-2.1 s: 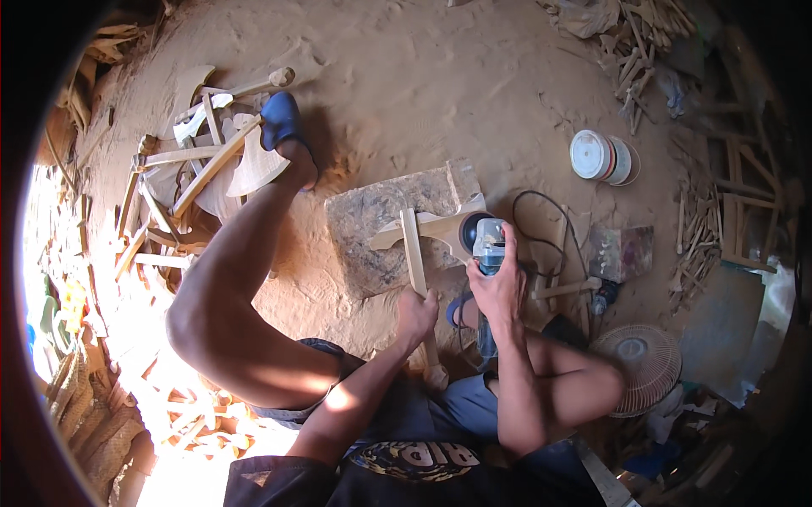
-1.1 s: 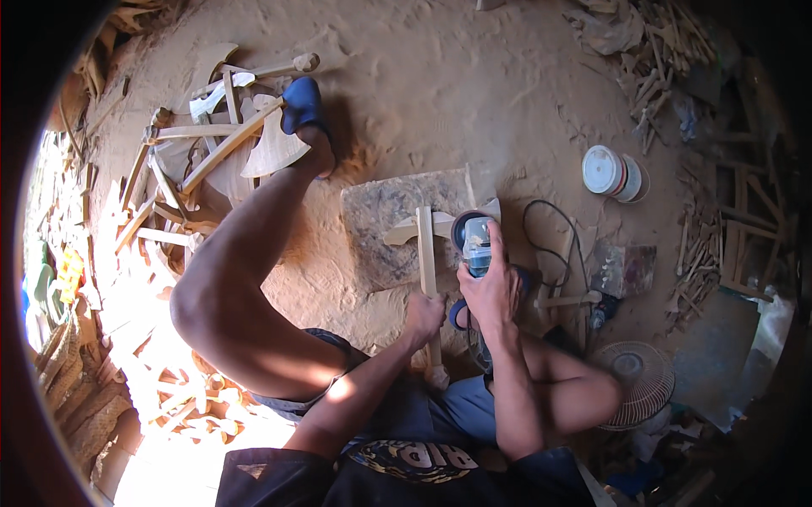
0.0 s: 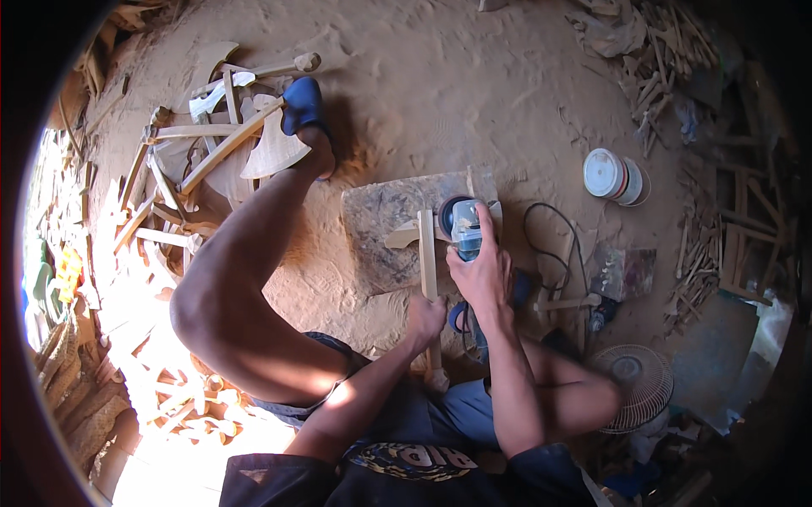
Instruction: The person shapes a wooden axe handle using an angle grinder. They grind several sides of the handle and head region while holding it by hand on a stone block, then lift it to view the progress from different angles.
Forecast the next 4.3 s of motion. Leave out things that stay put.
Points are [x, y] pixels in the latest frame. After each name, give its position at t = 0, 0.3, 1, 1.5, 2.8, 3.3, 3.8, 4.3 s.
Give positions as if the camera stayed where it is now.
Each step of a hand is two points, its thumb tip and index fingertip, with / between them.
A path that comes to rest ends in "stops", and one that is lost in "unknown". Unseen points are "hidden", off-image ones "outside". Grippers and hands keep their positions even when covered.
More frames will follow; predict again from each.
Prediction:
wooden axe with knobbed handle: [429, 271] [429, 269] [426, 270] [423, 265] [413, 199] stops
blue and silver angle grinder: [468, 242] [519, 249] [520, 236] [527, 257] [525, 273] [526, 266] stops
left hand: [443, 297]/[442, 316] [444, 297]/[443, 316] [440, 295]/[439, 312] [438, 292]/[438, 308] [407, 213]/[394, 206] stops
right hand: [457, 252]/[484, 204] [501, 253]/[536, 217] [506, 240]/[534, 200] [512, 262]/[546, 228] [508, 270]/[546, 244] [512, 266]/[547, 235] stops

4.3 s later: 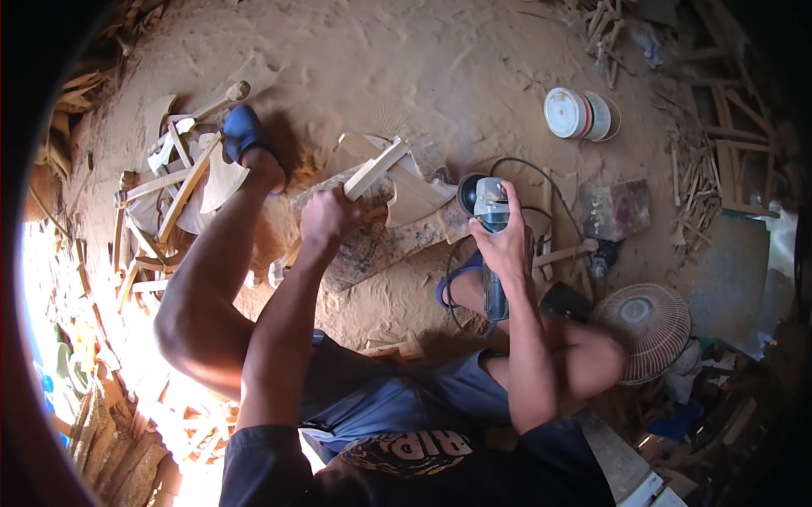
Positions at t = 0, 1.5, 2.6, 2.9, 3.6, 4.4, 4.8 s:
blue and silver angle grinder: [492, 219] [463, 215] [459, 222] [465, 225] [462, 233] [521, 259] [452, 249]
left hand: [358, 200]/[343, 195] [359, 201]/[345, 197] [359, 200]/[344, 196] [359, 200]/[344, 197] [361, 200]/[344, 198] [364, 191]/[375, 196] [361, 200]/[365, 230]
right hand: [475, 222]/[506, 182] [436, 211]/[476, 173] [433, 221]/[473, 179] [446, 230]/[484, 188] [441, 235]/[480, 191] [500, 258]/[549, 223] [437, 261]/[467, 209]

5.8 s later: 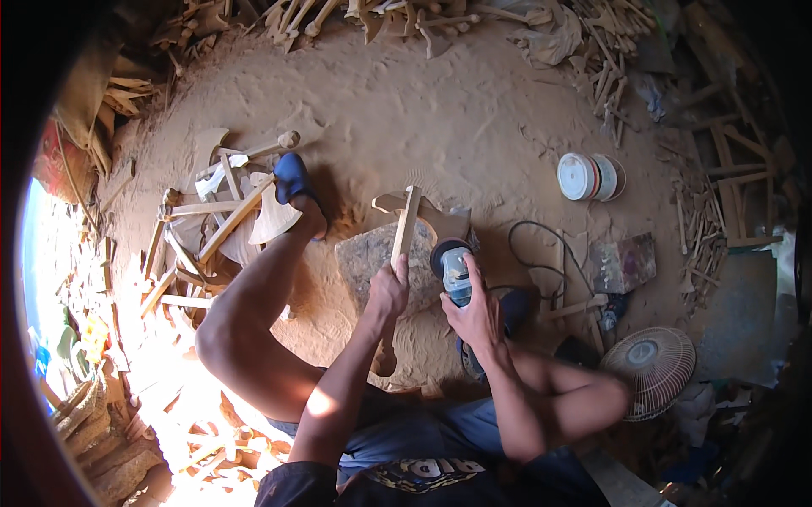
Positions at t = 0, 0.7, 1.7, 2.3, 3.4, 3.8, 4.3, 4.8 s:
blue and silver angle grinder: [458, 289] [458, 288] [456, 259] [444, 252] [450, 250] [445, 250] [456, 271] [445, 252]
right hand: [446, 298]/[471, 254] [447, 298]/[472, 254] [442, 269]/[467, 225] [431, 264]/[452, 218] [436, 260]/[461, 214] [432, 259]/[455, 216] [444, 278]/[468, 233] [432, 262]/[457, 218]

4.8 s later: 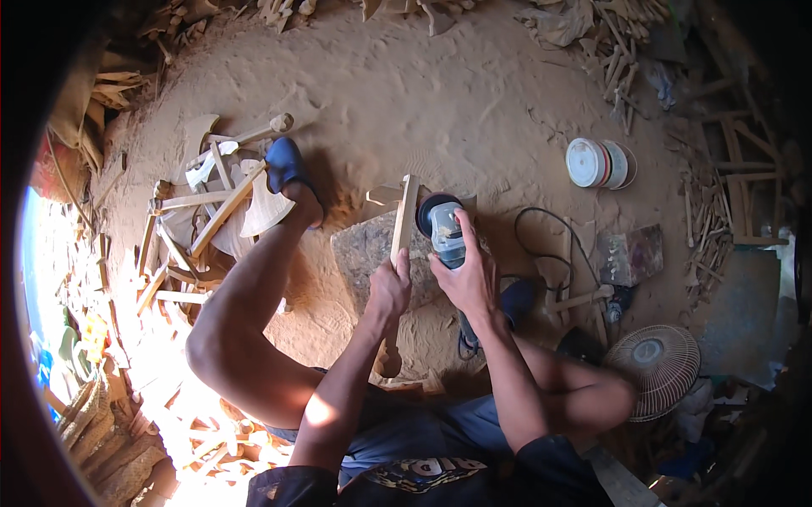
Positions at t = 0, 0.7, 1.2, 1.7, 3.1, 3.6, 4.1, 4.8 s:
wooden axe with knobbed handle: [402, 234] [403, 236] [396, 236] [422, 214] [433, 249] stops
blue and silver angle grinder: [449, 246] [460, 269] [510, 292] [556, 312] [473, 319] [479, 313] [472, 317] [490, 302]
left hand: [404, 249]/[401, 269] [407, 251]/[400, 267] [402, 249]/[398, 266] [396, 219]/[409, 200] [399, 264]/[382, 242] stops
right hand: [436, 257]/[463, 209] [446, 278]/[471, 232] [490, 293]/[528, 253] [538, 309]/[579, 282] [463, 329]/[482, 286] [468, 321]/[492, 278] [461, 325]/[482, 280] [475, 306]/[504, 266]

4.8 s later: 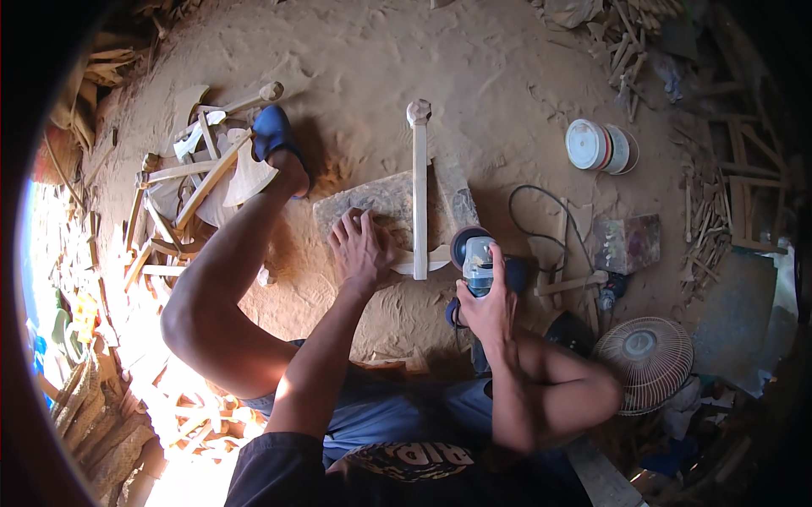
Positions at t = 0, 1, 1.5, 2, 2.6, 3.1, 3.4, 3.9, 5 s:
wooden axe with knobbed handle: [420, 221] [410, 202] [409, 201] [415, 194] [417, 195] [403, 204] [393, 207] [399, 212] [401, 212]
blue and silver angle grinder: [478, 279] [460, 275] [448, 270] [450, 253] [473, 256] [507, 264] [497, 280] [451, 301] [478, 255]
left hand: [384, 234]/[368, 212] [371, 218]/[334, 206] [371, 217]/[343, 204] [375, 214]/[349, 199] [375, 216]/[349, 199] [371, 216]/[354, 191] [394, 253]/[390, 228] [388, 256]/[383, 243] [387, 256]/[384, 247]
right hand: [462, 283]/[495, 242] [443, 284]/[472, 233] [434, 281]/[459, 229] [443, 269]/[454, 217] [455, 262]/[482, 214] [482, 266]/[523, 224] [477, 286]/[516, 245] [439, 309]/[459, 265] [462, 263]/[486, 220]

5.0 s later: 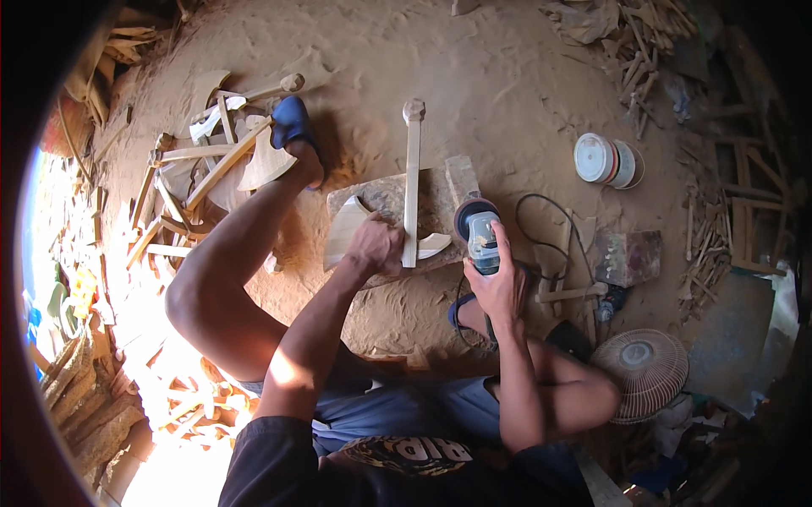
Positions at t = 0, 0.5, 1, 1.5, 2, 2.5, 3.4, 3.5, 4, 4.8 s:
wooden axe with knobbed handle: [411, 210] [354, 135] [429, 181] [414, 209] [416, 209] [414, 196] [415, 240] stops
blue and silver angle grinder: [485, 255] [549, 279] [564, 284] [513, 271] [508, 265] [565, 271] [475, 245] [470, 243] [448, 226] [464, 247]
left hand: [394, 253]/[392, 243] [340, 143]/[332, 124] [402, 223]/[399, 206] [407, 252]/[401, 243] [405, 245]/[402, 243] [399, 220]/[403, 206] [406, 208]/[394, 210] stops
right hand: [469, 262]/[494, 222] [527, 273]/[574, 241] [540, 276]/[593, 247] [493, 278]/[518, 235] [490, 270]/[506, 227] [545, 271]/[578, 231] [459, 254]/[485, 203] [456, 253]/[481, 202] [435, 238]/[456, 187] [452, 255]/[480, 210]

